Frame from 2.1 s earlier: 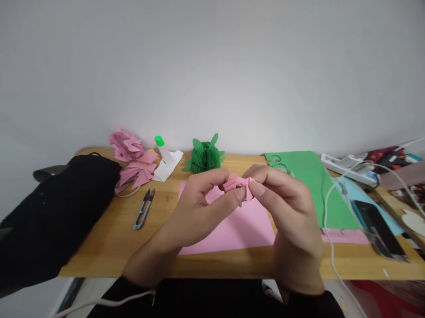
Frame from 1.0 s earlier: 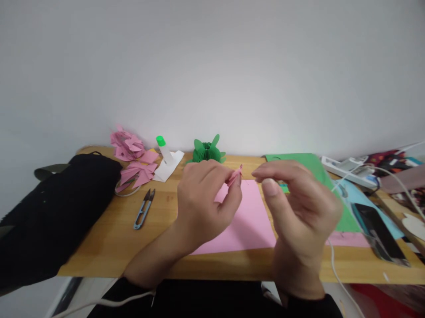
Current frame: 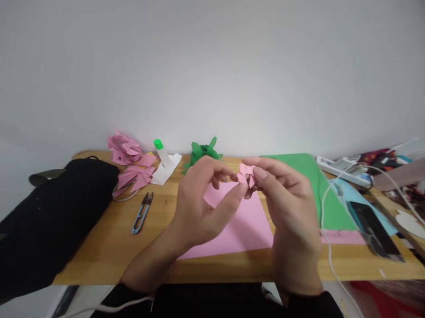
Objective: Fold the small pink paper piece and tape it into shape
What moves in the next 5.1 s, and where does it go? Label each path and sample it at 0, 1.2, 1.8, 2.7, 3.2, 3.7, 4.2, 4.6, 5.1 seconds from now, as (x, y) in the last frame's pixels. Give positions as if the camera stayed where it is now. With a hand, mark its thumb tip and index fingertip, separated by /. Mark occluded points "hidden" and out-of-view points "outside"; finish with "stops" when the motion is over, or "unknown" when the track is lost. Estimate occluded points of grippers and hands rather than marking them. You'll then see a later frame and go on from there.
small pink folded paper bow: (246, 176) (246, 178) (247, 179) (246, 182) (234, 174) (232, 176) (237, 185) (237, 186) (236, 181)
left hand: (240, 183)/(237, 183) (241, 186)/(242, 189) (238, 182)/(244, 181) (235, 176)/(240, 174) (233, 173)/(236, 168) (234, 179)/(241, 169) (235, 177)/(238, 182) (245, 190)/(244, 212) (241, 185)/(245, 201)
right hand: (253, 169)/(245, 160) (252, 176)/(252, 170) (254, 177)/(255, 171) (252, 178)/(252, 174) (249, 182)/(248, 170) (241, 185)/(235, 175) (250, 186)/(245, 180) (250, 190)/(243, 186) (243, 193)/(244, 186)

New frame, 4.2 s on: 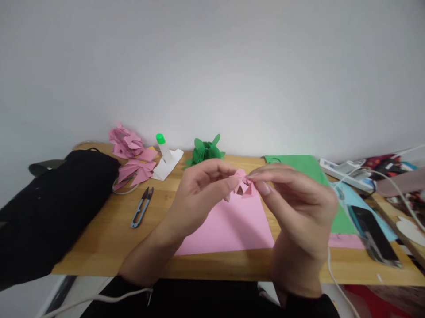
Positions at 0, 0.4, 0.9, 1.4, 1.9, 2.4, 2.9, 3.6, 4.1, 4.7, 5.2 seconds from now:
left hand: (241, 176)/(244, 181) (251, 190)/(249, 212) (247, 184)/(251, 200) (250, 188)/(250, 206) (249, 184)/(246, 183) (250, 187)/(247, 201) (247, 184)/(246, 197) (241, 179)/(247, 191) (244, 178)/(249, 191) (240, 177)/(250, 186) (242, 179)/(249, 191)
right hand: (255, 185)/(253, 179) (256, 190)/(251, 185) (248, 192)/(251, 185) (260, 180)/(261, 185) (255, 179)/(258, 188) (261, 176)/(258, 189) (251, 184)/(251, 184) (250, 184)/(251, 186) (251, 181)/(253, 186) (250, 182)/(251, 183) (252, 184)/(248, 186)

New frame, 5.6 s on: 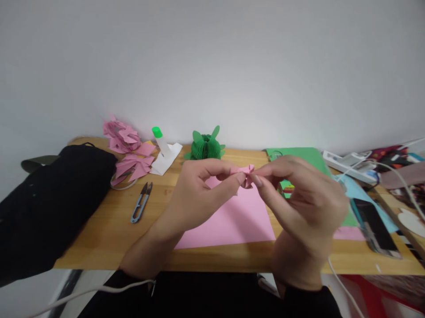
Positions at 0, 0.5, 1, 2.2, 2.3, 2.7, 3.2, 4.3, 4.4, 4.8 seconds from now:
left hand: (243, 174)/(252, 185) (242, 174)/(251, 186) (247, 174)/(249, 188) (253, 180)/(263, 185) (253, 178)/(260, 186) (247, 171)/(254, 184) (247, 167)/(250, 180) (244, 168)/(246, 176) stops
right hand: (255, 174)/(255, 182) (252, 175)/(255, 180) (258, 173)/(256, 178) (257, 176)/(258, 181) (256, 178)/(258, 181) (254, 177)/(257, 178) (252, 175)/(252, 176) (252, 171)/(252, 175) (251, 172)/(251, 174) (248, 176)/(249, 173)

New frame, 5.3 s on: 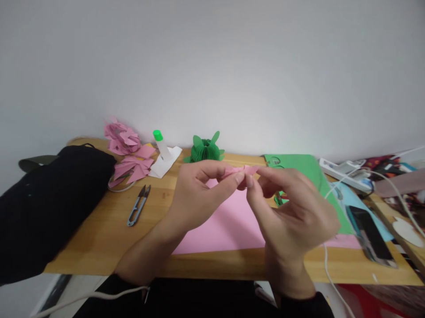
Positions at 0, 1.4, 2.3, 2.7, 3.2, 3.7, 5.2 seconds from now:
small pink folded paper bow: (241, 171) (244, 176) (247, 178) (241, 173) (236, 170) (242, 173) (239, 174)
left hand: (241, 174)/(247, 183) (246, 176)/(253, 188) (244, 176)/(249, 189) (237, 173)/(245, 184) (233, 169)/(242, 173) (236, 171)/(244, 181) (239, 171)/(241, 186)
right hand: (249, 177)/(252, 173) (253, 181)/(254, 182) (250, 186)/(251, 182) (240, 188)/(244, 179) (236, 187)/(240, 177) (242, 185)/(245, 174) (241, 181)/(238, 186)

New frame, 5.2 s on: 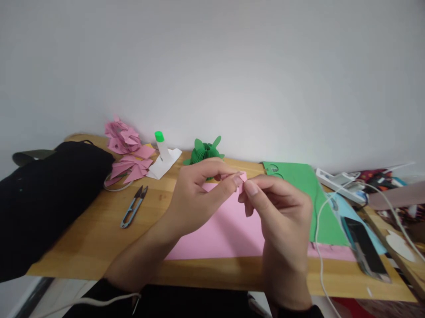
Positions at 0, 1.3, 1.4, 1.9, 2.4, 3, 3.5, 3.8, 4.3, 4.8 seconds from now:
small pink folded paper bow: (242, 179) (248, 179) (249, 180) (257, 193) (257, 195) (242, 195) (246, 184) (244, 178) (228, 182) (202, 176)
left hand: (242, 176)/(243, 191) (238, 176)/(239, 195) (237, 175)/(238, 195) (258, 183)/(246, 205) (264, 197)/(252, 210) (250, 178)/(238, 197) (245, 172)/(236, 181) (244, 166)/(231, 174) (195, 151)/(193, 151) (190, 159)/(190, 159)
right hand: (243, 186)/(241, 191) (261, 181)/(255, 191) (265, 179)/(256, 190) (263, 191)/(256, 173) (255, 202)/(256, 198) (243, 202)/(243, 204) (250, 187)/(250, 179) (255, 179)/(250, 177) (233, 182)/(233, 183) (204, 173)/(204, 175)

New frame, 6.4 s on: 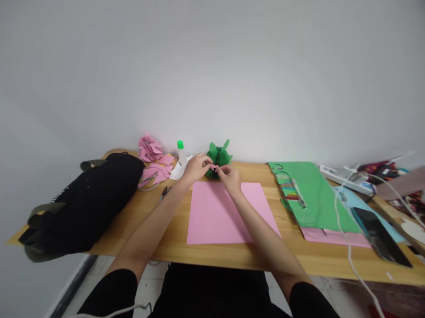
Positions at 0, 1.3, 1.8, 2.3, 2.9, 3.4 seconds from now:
left hand: (214, 162)/(212, 158) (210, 177)/(209, 173) (211, 178)/(210, 174) unknown

